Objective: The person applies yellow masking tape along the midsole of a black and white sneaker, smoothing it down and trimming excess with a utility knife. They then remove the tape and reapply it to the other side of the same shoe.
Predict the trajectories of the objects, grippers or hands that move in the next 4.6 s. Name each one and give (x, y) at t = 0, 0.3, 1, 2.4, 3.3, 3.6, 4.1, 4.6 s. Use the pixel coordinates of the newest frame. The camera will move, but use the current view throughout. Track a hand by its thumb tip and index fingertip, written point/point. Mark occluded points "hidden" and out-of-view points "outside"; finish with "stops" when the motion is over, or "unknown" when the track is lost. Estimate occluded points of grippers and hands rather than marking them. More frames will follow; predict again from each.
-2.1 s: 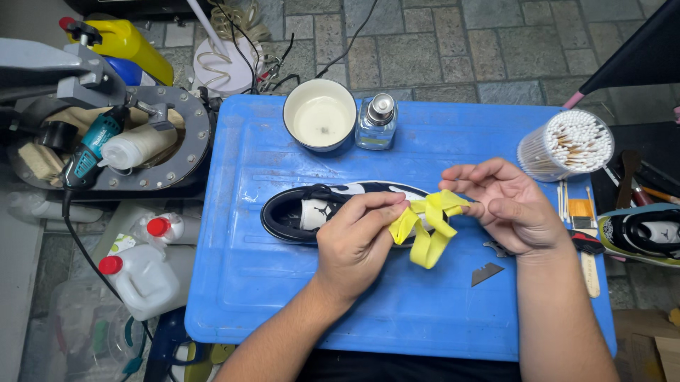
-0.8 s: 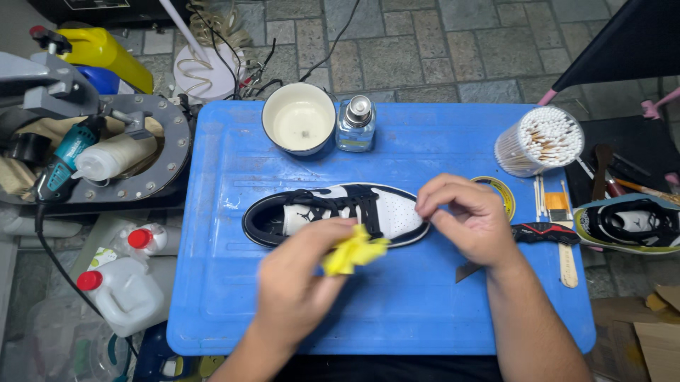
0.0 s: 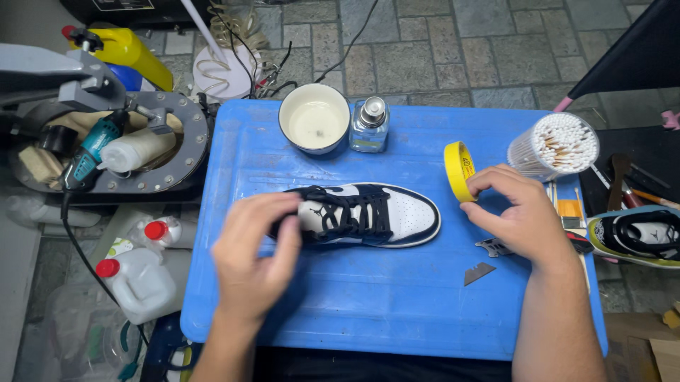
yellow masking tape roll: (460, 172) (465, 176) (467, 175) (472, 183) stops
black and white sneaker: (348, 215) (362, 215) (308, 194) stops
loose utility blade: (478, 273) (478, 273) (478, 273) (478, 273) (478, 273) (478, 269) (469, 271) (468, 227)
left hand: (288, 223)/(287, 207) (375, 250)/(380, 183) (434, 197)/(436, 175) (447, 205)/(440, 194) (448, 213)/(437, 198) (449, 213)/(435, 198) (445, 207)/(437, 195) (446, 205)/(438, 196)
right hand: (466, 210)/(470, 195) (468, 211)/(470, 195) (466, 213)/(463, 195) (466, 218)/(468, 205) (473, 219)/(477, 194) (489, 278)/(491, 258) (485, 281)/(485, 265) (474, 244)/(482, 225)

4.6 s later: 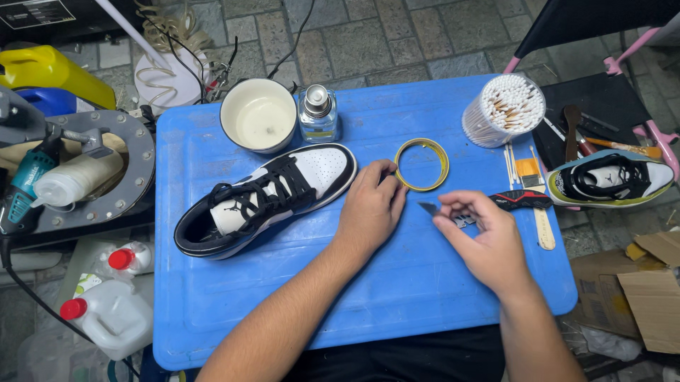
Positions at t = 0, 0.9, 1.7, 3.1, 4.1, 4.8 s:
loose utility blade: (430, 209) (413, 189) hidden (467, 163) hidden hidden
left hand: (405, 190)/(397, 182) (402, 193)/(400, 184) (402, 193)/(401, 184) (294, 254)/(281, 262) (229, 312)/(209, 307) (257, 284)/(239, 275)
right hand: (437, 225)/(442, 204) (420, 199)/(422, 188) (415, 196)/(416, 190) (470, 174)/(479, 162) (443, 188)/(430, 173) (426, 192)/(419, 180)

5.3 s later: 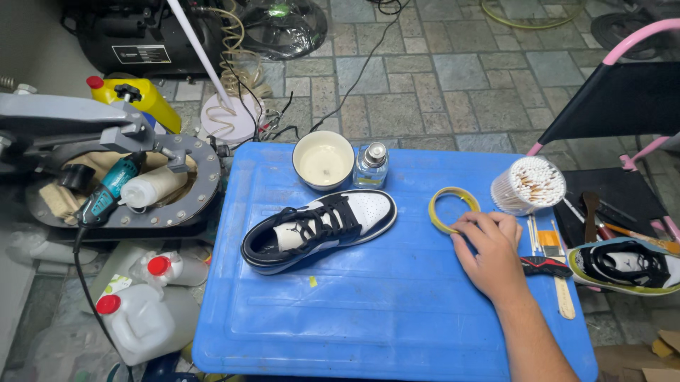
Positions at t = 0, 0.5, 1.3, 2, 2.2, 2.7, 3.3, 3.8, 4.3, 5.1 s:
yellow masking tape roll: (455, 210) (446, 208) (445, 201) (446, 225) (449, 227) (447, 249) (433, 260) (412, 245) (422, 259) (434, 253)
black and white sneaker: (319, 229) (330, 232) (350, 267) (350, 250) stops
left hand: (307, 281)/(291, 261) (345, 252)/(325, 208) (368, 292)/(349, 235) (425, 251)/(424, 229) (423, 250)/(422, 235) (411, 255)/(408, 249) (383, 256)/(377, 248) (363, 239)/(357, 230) (371, 247)/(362, 239) (371, 243)/(362, 239)
right hand: (454, 242)/(454, 231) (438, 234)/(444, 223) (443, 232)/(446, 218) (434, 257)/(441, 246) (436, 258)/(441, 248) (430, 283)/(457, 239) (436, 244)/(431, 236) (413, 241)/(421, 228) (411, 250)/(439, 250) (437, 238)/(433, 235)

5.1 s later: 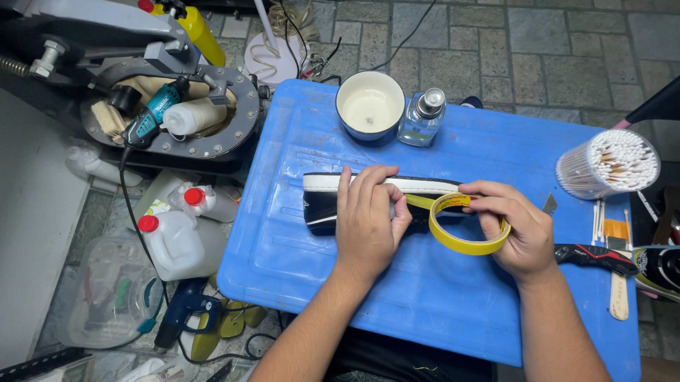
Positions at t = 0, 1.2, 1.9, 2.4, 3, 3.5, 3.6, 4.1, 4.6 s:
left hand: (403, 202)/(394, 195) (401, 201)/(391, 196) (400, 199)/(390, 198) (399, 196)/(387, 204) (410, 203)/(403, 168) (413, 196)/(403, 172) (410, 195)/(404, 173) (412, 198)/(413, 172) (412, 197)/(413, 175)
right hand: (478, 206)/(473, 202) (471, 210)/(480, 201) (466, 216)/(478, 203) (465, 220)/(480, 207) (475, 216)/(481, 207) (471, 218)/(479, 207) (468, 219)/(478, 208) (461, 225)/(477, 214) (486, 229)/(483, 219)

